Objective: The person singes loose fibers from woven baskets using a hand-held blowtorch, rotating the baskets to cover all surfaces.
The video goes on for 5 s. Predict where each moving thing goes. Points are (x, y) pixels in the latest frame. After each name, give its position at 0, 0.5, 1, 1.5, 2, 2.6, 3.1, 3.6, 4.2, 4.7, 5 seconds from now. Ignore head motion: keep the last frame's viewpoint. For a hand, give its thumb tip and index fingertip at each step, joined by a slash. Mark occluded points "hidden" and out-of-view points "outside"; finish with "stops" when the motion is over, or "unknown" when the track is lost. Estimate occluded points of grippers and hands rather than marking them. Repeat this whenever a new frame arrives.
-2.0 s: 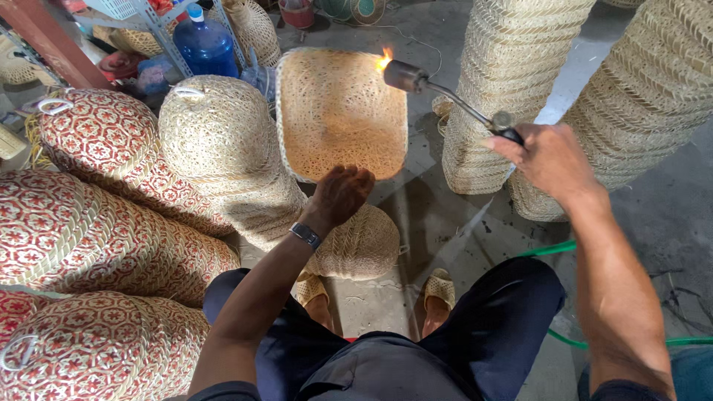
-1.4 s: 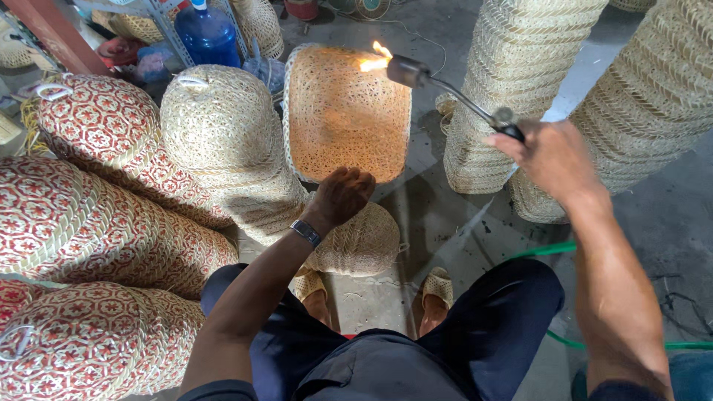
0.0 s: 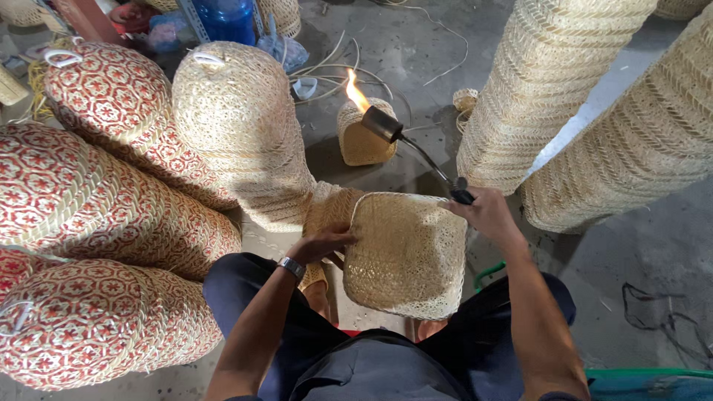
gas blowtorch with green hose: (414, 149) (396, 197) (392, 183) (405, 162) (421, 188) (411, 150) (450, 149) (432, 149) (470, 151) (472, 146) (457, 152)
woven straw basket with white loop: (405, 254) (387, 189) (375, 147) (363, 122) (332, 97) (356, 106) (344, 91) (368, 105) (358, 103) (369, 126) (369, 126)
left hand: (356, 235)/(362, 235) (349, 212)/(351, 208) (348, 194)/(344, 179) (343, 178)/(336, 161) (328, 151)/(322, 158) (348, 170)/(336, 155) (333, 154)/(320, 138) (345, 159)/(336, 147) (313, 120)/(316, 135) (322, 128)/(323, 142) (326, 129)/(324, 144)
right hand: (446, 206)/(463, 209) (431, 226)/(441, 223) (418, 216)/(435, 220) (433, 209)/(450, 213) (451, 223)/(465, 225) (430, 197)/(451, 207) (468, 200)/(485, 207) (457, 195)/(472, 200) (489, 206)/(505, 219) (490, 197)/(505, 204) (480, 201)/(491, 207)

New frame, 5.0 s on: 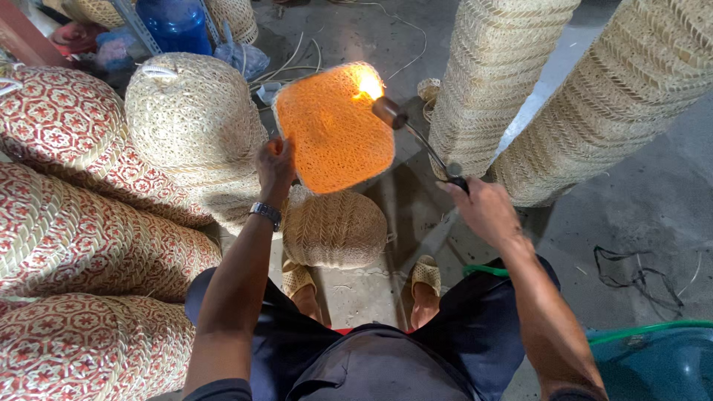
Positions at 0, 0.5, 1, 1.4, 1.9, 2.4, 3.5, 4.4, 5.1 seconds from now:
gas blowtorch with green hose: (421, 141) (381, 138) (399, 136) (378, 128) (421, 125) (419, 130) (410, 160) (440, 128) (400, 159)
woven straw basket with white loop: (334, 127) (360, 139) (351, 159) (370, 207) (384, 208) (371, 184) (330, 153) (352, 170) (399, 238)
left hand: (292, 135)/(292, 151) (312, 143)/(318, 155) (315, 141)/(307, 149) (375, 170)/(377, 159) (339, 232)/(337, 218) (320, 210)/(326, 202) (304, 192)/(295, 188) (320, 198)/(326, 198) (385, 266)/(354, 233)
right hand: (449, 187)/(461, 191) (412, 183)/(430, 186) (430, 180)/(446, 182) (404, 180)/(419, 166) (432, 180)/(450, 179) (439, 176)/(456, 181) (428, 197)/(447, 209) (438, 183)/(451, 193) (399, 210)/(408, 215)

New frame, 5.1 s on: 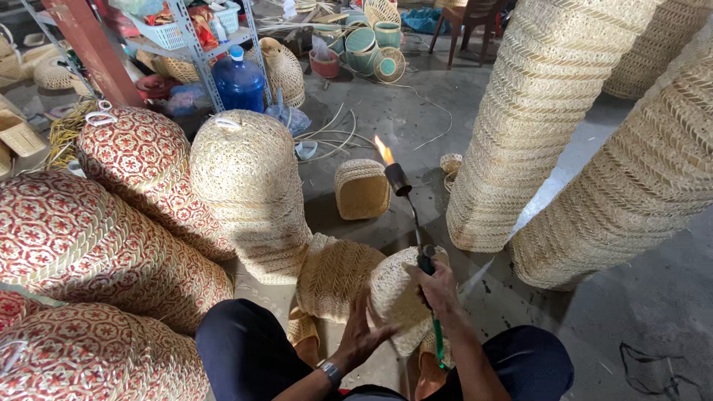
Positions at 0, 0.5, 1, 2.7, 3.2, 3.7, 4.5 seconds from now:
gas blowtorch with green hose: (414, 219) (422, 232) (440, 229) (424, 202) (417, 200) (420, 200) (415, 212)
woven straw basket with white loop: (407, 295) (402, 306) (400, 296) hidden hidden (240, 140) (240, 140)
short stack of nested woven baskets: (338, 277) (338, 277) (338, 277) (338, 277) (338, 277) (338, 277) (357, 258)
left hand: (390, 323)/(363, 285) (357, 309)/(363, 301) (350, 288)/(351, 283) unknown
right hand: (409, 267)/(417, 273) (419, 287)/(425, 288) (434, 285)/(438, 284) (421, 246)/(428, 254) (417, 244)/(425, 251) (420, 244)/(428, 252) (413, 252)/(421, 261)

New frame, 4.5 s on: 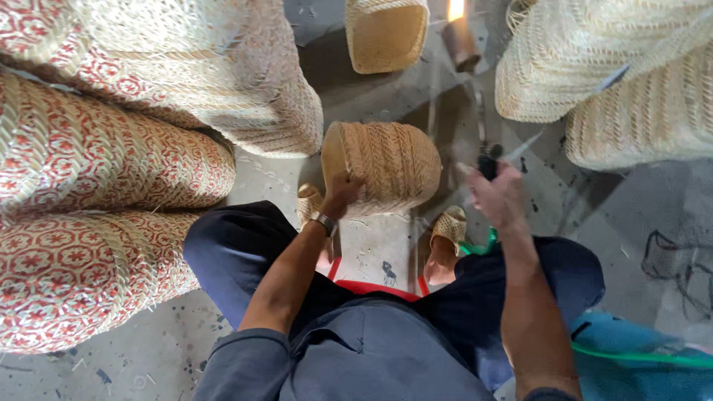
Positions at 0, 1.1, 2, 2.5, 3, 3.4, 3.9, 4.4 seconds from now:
gas blowtorch with green hose: (479, 106) (445, 145) (505, 95) (560, 115) (640, 110) (649, 83) (702, 59) (681, 22)
woven straw basket with white loop: (336, 165) (384, 196) (369, 75) outside outside outside outside (470, 20)
short stack of nested woven baskets: (384, 167) (457, 189) (436, 328) stops
left hand: (365, 176)/(359, 187) (420, 182)/(424, 195) (343, 109)/(340, 91) (377, 83)/(384, 75) (402, 82)/(409, 71) (410, 97)/(414, 86) (412, 115)/(419, 101) (424, 132)/(424, 127)
right hand: (463, 167)/(472, 178) (428, 184)/(452, 189) (495, 158)/(505, 161) (586, 210)/(619, 192) (670, 200)/(699, 187) (673, 183)/(687, 186) outside (695, 129)/(709, 142)

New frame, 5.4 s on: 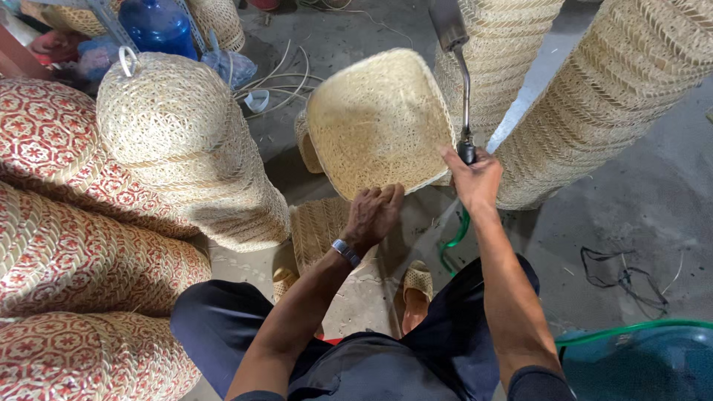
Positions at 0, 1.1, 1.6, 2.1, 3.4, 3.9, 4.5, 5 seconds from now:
gas blowtorch with green hose: (465, 87) (360, 184) (374, 154) (358, 173) (406, 146) (426, 135) (417, 128) (410, 150)
woven straw basket with white loop: (381, 123) (349, 159) (344, 152) (335, 128) (303, 107) (319, 112) (337, 135) (345, 134)
left hand: (394, 203)/(396, 187) (311, 196)/(320, 195) (311, 195)/(313, 189) (308, 181)/(301, 168) (293, 167)/(272, 153) (292, 158)/(291, 149) (295, 146)/(296, 162) (301, 145)/(300, 153)
right hand: (445, 149)/(457, 168) (389, 219)/(407, 216) (396, 195)/(410, 194) (387, 204)/(399, 203) (431, 187)/(443, 182) (452, 178)/(468, 182) (446, 172)/(460, 174) (433, 188)/(450, 192)

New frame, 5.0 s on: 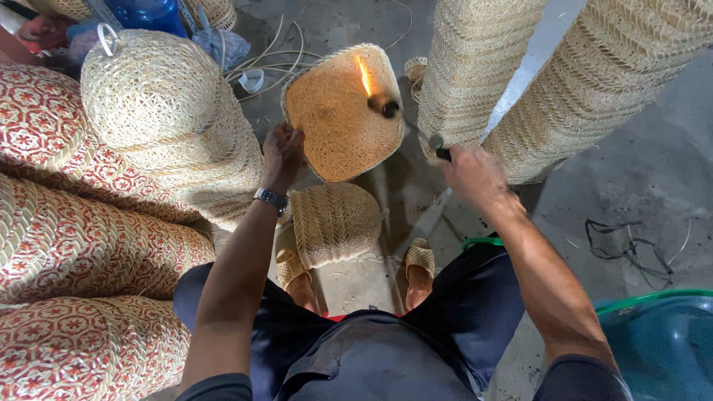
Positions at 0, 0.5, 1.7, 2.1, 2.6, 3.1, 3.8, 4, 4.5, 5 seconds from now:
gas blowtorch with green hose: (410, 127) (390, 140) (480, 96) (475, 109) (441, 117) (411, 109) (426, 106) (445, 98) (450, 101) (444, 121)
woven straw basket with white loop: (343, 113) (357, 107) (348, 165) (338, 183) (340, 143) (322, 125) (306, 123) (306, 128) (294, 116) (287, 99)
left hand: (299, 126)/(298, 133) (311, 128)/(315, 135) (328, 149)/(330, 133) (370, 147)/(361, 137) (328, 145)/(330, 140) (271, 121)/(271, 142) (234, 121)/(241, 145) (229, 123)/(240, 142) (221, 124)/(243, 113) (221, 125)/(242, 109)
right hand: (435, 165)/(452, 169) (416, 167)/(428, 167) (484, 146)/(488, 170) (481, 152)/(482, 169) (460, 151)/(465, 163) (464, 145)/(469, 154) (489, 135)/(488, 135) (496, 128)/(498, 133) (499, 133)/(504, 141) (492, 152)/(496, 156)

